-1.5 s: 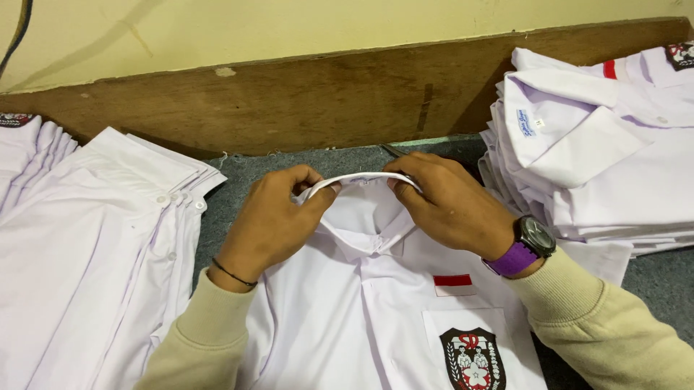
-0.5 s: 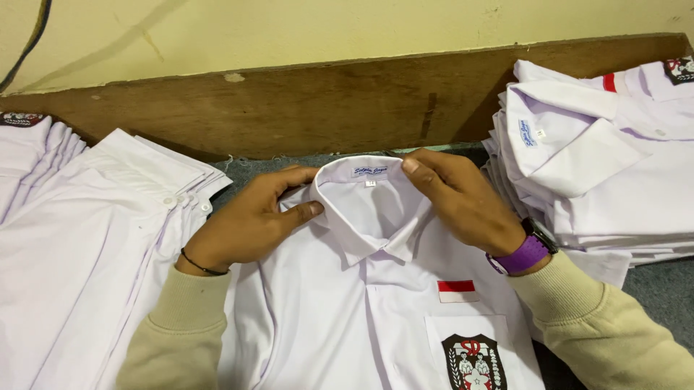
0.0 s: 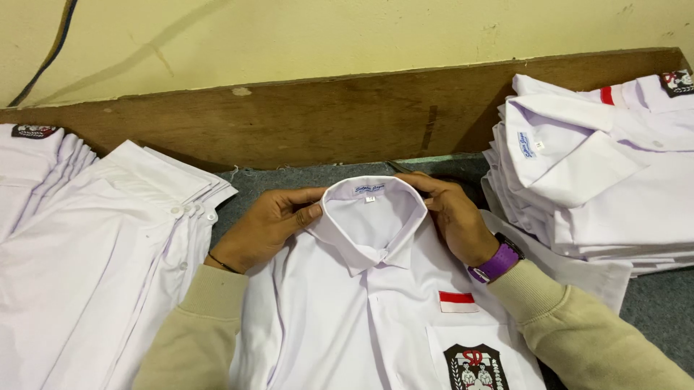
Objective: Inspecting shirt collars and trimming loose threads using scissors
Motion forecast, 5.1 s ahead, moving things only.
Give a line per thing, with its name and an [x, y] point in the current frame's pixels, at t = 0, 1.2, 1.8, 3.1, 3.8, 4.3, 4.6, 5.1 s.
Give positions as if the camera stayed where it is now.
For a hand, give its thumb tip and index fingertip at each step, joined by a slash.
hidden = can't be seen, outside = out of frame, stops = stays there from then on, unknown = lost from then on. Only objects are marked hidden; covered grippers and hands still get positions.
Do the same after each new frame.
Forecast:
left hand: [325, 208]/[340, 189] [325, 210]/[339, 195] [331, 208]/[342, 192] [334, 197]/[341, 188] [327, 209]/[342, 187] [336, 214]/[347, 185] [337, 212]/[347, 186] [328, 203]/[344, 187]
right hand: [432, 208]/[391, 178] [415, 204]/[387, 177] [418, 187]/[389, 183] [408, 193]/[378, 192] [410, 190]/[383, 187] [410, 187]/[386, 192] stops

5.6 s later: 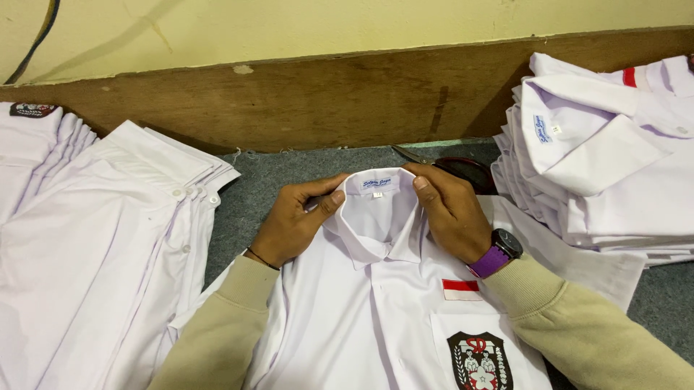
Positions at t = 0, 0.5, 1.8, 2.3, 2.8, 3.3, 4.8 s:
left hand: [344, 194]/[352, 176] [352, 200]/[361, 180] [345, 194]/[368, 195] [366, 214]/[373, 192] [372, 211]/[378, 201] [372, 208]/[375, 205] [377, 210]/[380, 194]
right hand: [423, 175]/[399, 168] [420, 179]/[410, 170] [418, 186]/[402, 175] [396, 210]/[389, 189] [399, 211]/[389, 190] [398, 210]/[388, 190] [392, 204]/[386, 196]

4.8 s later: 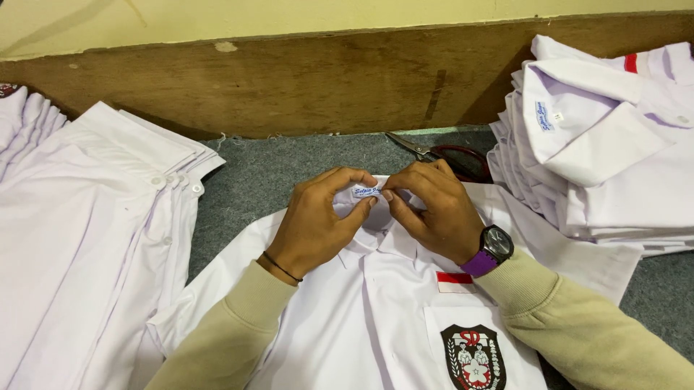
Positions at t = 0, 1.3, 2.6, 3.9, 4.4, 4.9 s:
scissors with red and black handles: [423, 152] [430, 107] [435, 245] [435, 257] stops
left hand: [371, 200]/[375, 183] [354, 185]/[358, 176] [376, 243]/[379, 210] [382, 258]/[390, 219] [385, 261]/[392, 222] [387, 261]/[392, 223]
right hand: [387, 193]/[381, 185] [443, 135]/[446, 100] [447, 263]/[443, 233] [449, 272]/[441, 244] stops

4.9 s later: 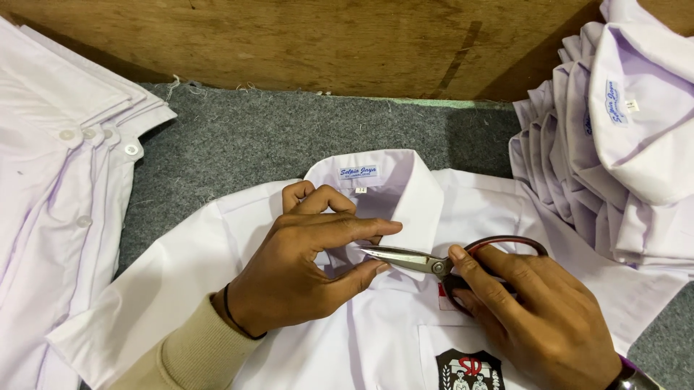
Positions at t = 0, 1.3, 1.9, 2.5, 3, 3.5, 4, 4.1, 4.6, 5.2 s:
scissors with red and black handles: [440, 266] [464, 314] [460, 313] [459, 314] [474, 305] [462, 267] [459, 268] [456, 267] [449, 263] [436, 259]
left hand: [384, 269]/[397, 225] [376, 261]/[391, 225] [375, 257]/[390, 221] [376, 258]/[391, 222] [374, 258]/[383, 232] [364, 242]/[383, 215] [376, 239]/[382, 239] [377, 235]/[381, 239] [379, 230]/[382, 229] [385, 237]/[388, 233]
right hand: [457, 289]/[455, 254] [496, 334]/[442, 317] [490, 334]/[438, 302] [491, 339]/[437, 297] [495, 334]/[467, 283] [473, 301]/[475, 253] [466, 293]/[471, 254] [465, 293]/[469, 254] [458, 287]/[463, 252] [445, 285]/[451, 245]

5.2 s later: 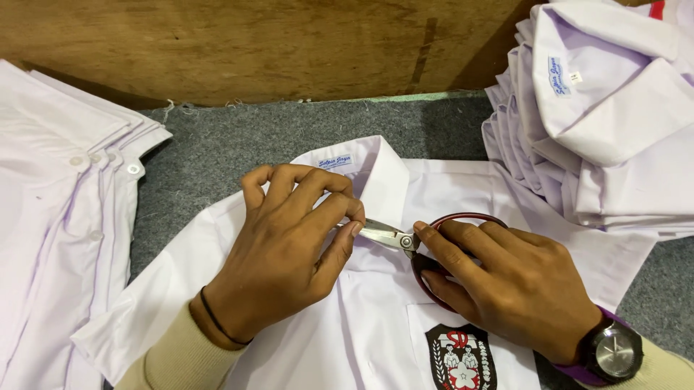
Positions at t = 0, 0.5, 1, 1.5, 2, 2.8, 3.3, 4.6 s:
white short-sleeved uniform shirt: [357, 310] [356, 313] [358, 316] [358, 316] [364, 311] [365, 311] [364, 317] [367, 334]
scissors with red and black handles: [409, 243] [403, 244] [428, 224] [430, 213] [434, 206] [446, 118] [448, 351] [444, 357]
left hand: [352, 225]/[356, 221] [355, 225]/[357, 226] [156, 165]/[181, 119] [177, 126]/[169, 87] [328, 289]/[327, 273] [350, 284]/[354, 269] [352, 295]/[362, 264] [345, 318]/[350, 278]
right hand: [419, 266]/[420, 229] [417, 270]/[417, 236] [438, 254]/[440, 212] [439, 247]/[438, 202] [443, 240]/[447, 195] [448, 161]/[475, 110] [504, 371]/[420, 362] [491, 368]/[433, 373]

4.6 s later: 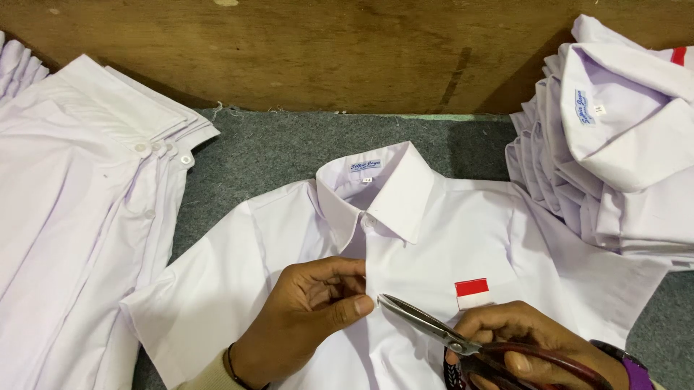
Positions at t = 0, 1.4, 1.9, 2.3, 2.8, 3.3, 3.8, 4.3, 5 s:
right hand: [507, 354]/[449, 362] [516, 363]/[452, 365] [515, 365]/[453, 363] [516, 361]/[454, 368] [515, 362]/[455, 367] [521, 361]/[455, 367] [516, 365]/[455, 367] [515, 365]/[455, 371] [511, 369]/[451, 369]

